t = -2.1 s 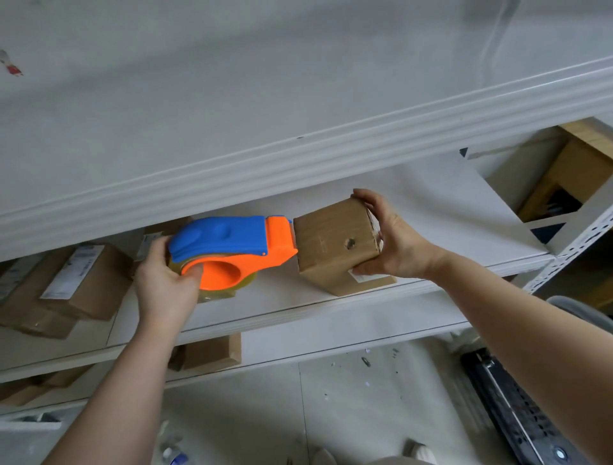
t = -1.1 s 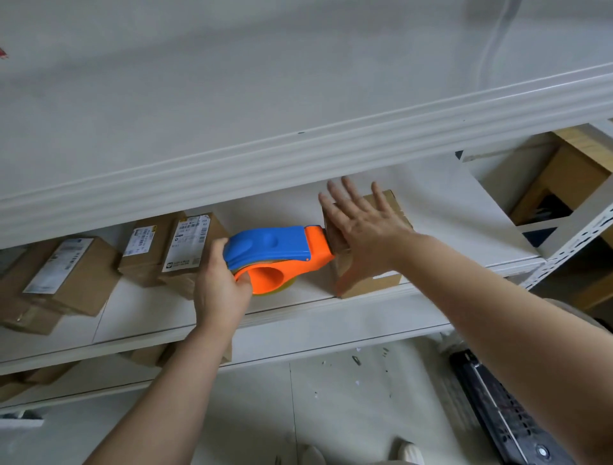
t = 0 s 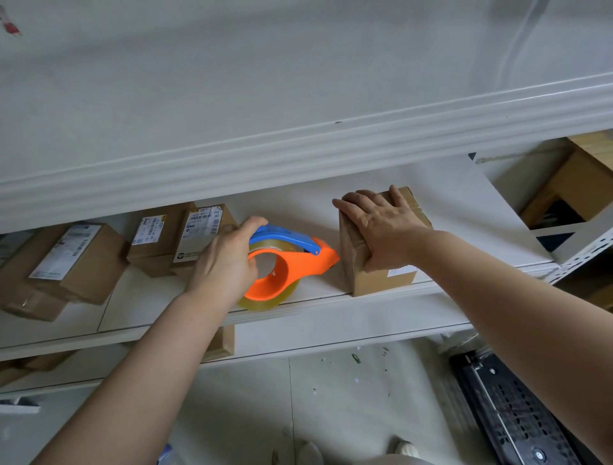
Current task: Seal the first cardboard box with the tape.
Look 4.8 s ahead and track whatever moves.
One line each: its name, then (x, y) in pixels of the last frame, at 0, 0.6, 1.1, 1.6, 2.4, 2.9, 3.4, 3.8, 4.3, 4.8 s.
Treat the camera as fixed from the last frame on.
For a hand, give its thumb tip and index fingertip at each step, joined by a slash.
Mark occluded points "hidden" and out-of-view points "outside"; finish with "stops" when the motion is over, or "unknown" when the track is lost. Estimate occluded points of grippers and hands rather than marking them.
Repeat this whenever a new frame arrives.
orange and blue tape dispenser: (280, 265) (265, 254) (278, 255) (274, 258) stops
larger cardboard box with folded-over label: (381, 244) (383, 244) (384, 246) (384, 243) (384, 242) (385, 241) (386, 245) (377, 242) (364, 262) (388, 248)
left hand: (246, 252)/(265, 213) (253, 247)/(242, 208) (272, 295)/(282, 260) (334, 258)/(346, 254) (335, 251)/(341, 252) (367, 256)/(346, 214) (363, 224)/(361, 215) (326, 243)/(327, 224) (315, 246)/(322, 266) (357, 241)/(349, 243)
right hand: (360, 259)/(336, 196) (360, 256)/(338, 194) (357, 255)/(339, 195) (358, 258)/(339, 194) (359, 261)/(339, 193) (362, 246)/(345, 181) (415, 212)/(387, 168) (421, 233)/(417, 209) (413, 241)/(406, 246) (441, 247)/(455, 218)

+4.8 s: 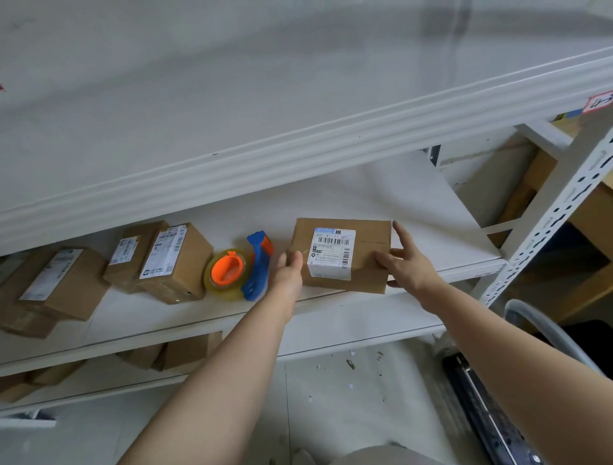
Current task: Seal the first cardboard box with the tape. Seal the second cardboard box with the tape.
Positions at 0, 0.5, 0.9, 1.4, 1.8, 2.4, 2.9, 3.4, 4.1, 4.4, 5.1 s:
orange and blue tape dispenser: (237, 269) (237, 269) (237, 269) (237, 269) (236, 268) (289, 243) (282, 251) stops
larger cardboard box with folded-over label: (341, 254) (384, 219) (400, 202) stops
small cardboard box with long label: (174, 263) (174, 263) (174, 263) (174, 263) (174, 263) (193, 257) (217, 284) (208, 294) (219, 283) (227, 298) (213, 280)
left hand: (300, 251)/(298, 252) (333, 254)/(321, 246) (286, 272)/(288, 263) (192, 290)/(198, 283) (143, 287)/(157, 272) (198, 269)/(163, 248) (195, 315)/(181, 276) (187, 317)/(168, 283) (173, 291)/(173, 279) (183, 293)/(191, 271) (180, 288)/(182, 251)
right hand: (374, 251)/(391, 223) (378, 232)/(401, 208) (359, 230)/(354, 203) (256, 291)/(249, 276) (230, 290)/(231, 273) (278, 267)/(282, 240) (233, 253)/(240, 267) (241, 294)/(231, 281) (248, 294)/(246, 278) (246, 296)/(251, 268) (233, 271)/(227, 257)

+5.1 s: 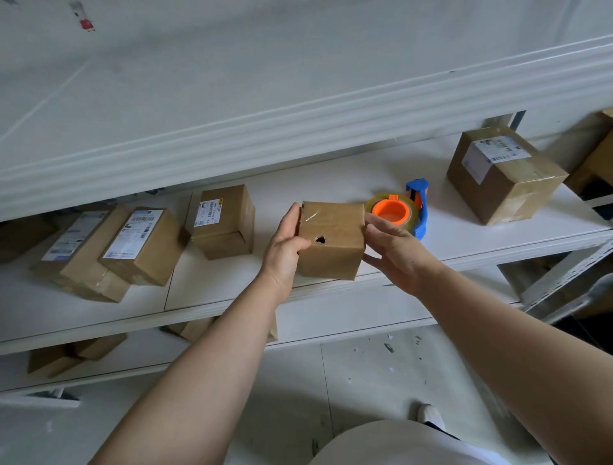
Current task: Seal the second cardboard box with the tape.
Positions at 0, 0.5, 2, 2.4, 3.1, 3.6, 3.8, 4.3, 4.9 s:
orange and blue tape dispenser: (397, 211) (397, 211) (437, 210) (422, 287) (351, 336) (341, 301) (308, 288) (238, 270) (223, 248)
left hand: (306, 244)/(301, 207) (315, 237)/(302, 211) (425, 229)/(417, 205) (438, 306)/(404, 265) (358, 375)/(326, 318) (339, 341)/(316, 285) (305, 327)/(290, 285) (216, 312)/(217, 253) (208, 276)/(205, 239)
right hand: (362, 228)/(351, 214) (352, 213)/(352, 203) (482, 226)/(468, 220) (477, 260)/(458, 268) (391, 299)/(378, 301) (372, 270)/(372, 278) (383, 243)/(386, 249) (396, 204)/(397, 210) (375, 192)/(376, 196)

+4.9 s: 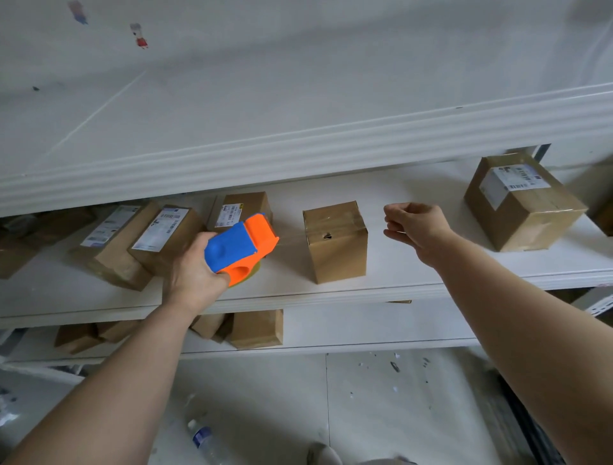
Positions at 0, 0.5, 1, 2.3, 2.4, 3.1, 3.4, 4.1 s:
orange and blue tape dispenser: (238, 249) (240, 246) (241, 248) (256, 258) (255, 258) (259, 262) (269, 242) (344, 233)
small cardboard box with long label: (336, 241) (336, 241) (336, 241) (336, 241) (336, 241) (328, 245) (327, 240) (362, 266)
left hand: (222, 274)/(222, 240) (225, 269)/(227, 236) (224, 272)/(226, 237) (242, 280)/(242, 248) (242, 279)/(242, 248) (247, 283)/(248, 254) (255, 263)/(260, 227) (311, 242)/(322, 200)
right hand: (385, 209)/(386, 214) (383, 210)/(384, 214) (382, 212)/(382, 216) (363, 226)/(383, 216) (370, 232)/(388, 223) (318, 248)/(303, 202) (339, 253)/(332, 197) (381, 277)/(378, 212)

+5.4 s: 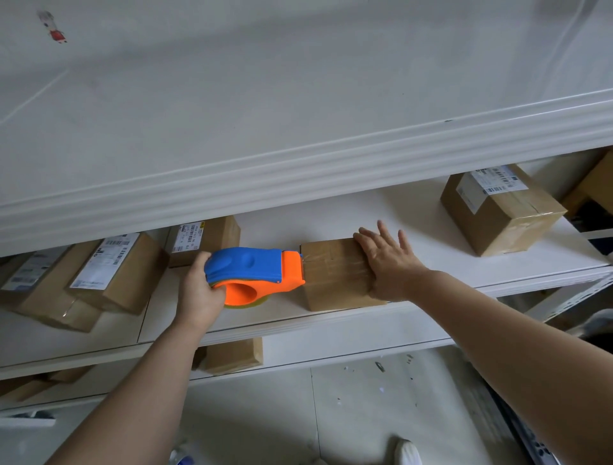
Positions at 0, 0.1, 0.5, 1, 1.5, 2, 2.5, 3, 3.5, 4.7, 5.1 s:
orange and blue tape dispenser: (252, 273) (253, 274) (253, 277) (257, 272) (233, 261) (235, 270) (286, 265) (288, 266) (301, 258) (240, 266) (252, 272)
small cardboard box with long label: (345, 273) (344, 273) (348, 272) (348, 273) (353, 262) (354, 261) (373, 260) (373, 261) (339, 285) (346, 280) (345, 280)
left hand: (220, 284)/(223, 265) (221, 285)/(224, 267) (223, 288)/(224, 269) (227, 287)/(221, 257) (200, 273)/(193, 238) (202, 283)/(199, 252) (256, 270)/(258, 247) (257, 276)/(257, 249) (253, 262)/(257, 224) (204, 273)/(199, 247) (218, 281)/(218, 259)
right hand: (366, 291)/(356, 229) (339, 310)/(335, 232) (314, 318)/(308, 246) (321, 283)/(310, 230) (366, 284)/(358, 225) (372, 282)/(364, 225) (393, 285)/(384, 226) (354, 296)/(351, 212) (368, 296)/(361, 234) (363, 301)/(358, 226) (345, 303)/(339, 228)

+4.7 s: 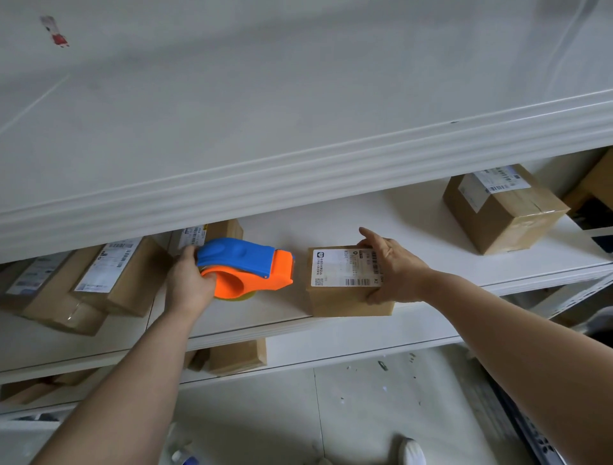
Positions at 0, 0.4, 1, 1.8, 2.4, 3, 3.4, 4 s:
orange and blue tape dispenser: (243, 268) (256, 273) (260, 275) (258, 243) (225, 250) (236, 261) (249, 264) (251, 265)
small cardboard box with long label: (350, 280) (348, 280) (354, 279) (339, 271) stops
left hand: (208, 275)/(202, 249) (222, 283)/(221, 261) (223, 285)/(220, 259) (211, 243)/(203, 215) (182, 252)/(175, 222) (189, 270)/(192, 229) (204, 268)/(202, 232) (206, 274)/(202, 235)
right hand: (367, 301)/(361, 226) (349, 304)/(343, 229) (312, 295)/(309, 231) (347, 288)/(352, 214) (347, 292)/(347, 216) (347, 288)/(344, 213) (342, 289)/(319, 253) (317, 287)/(309, 216)

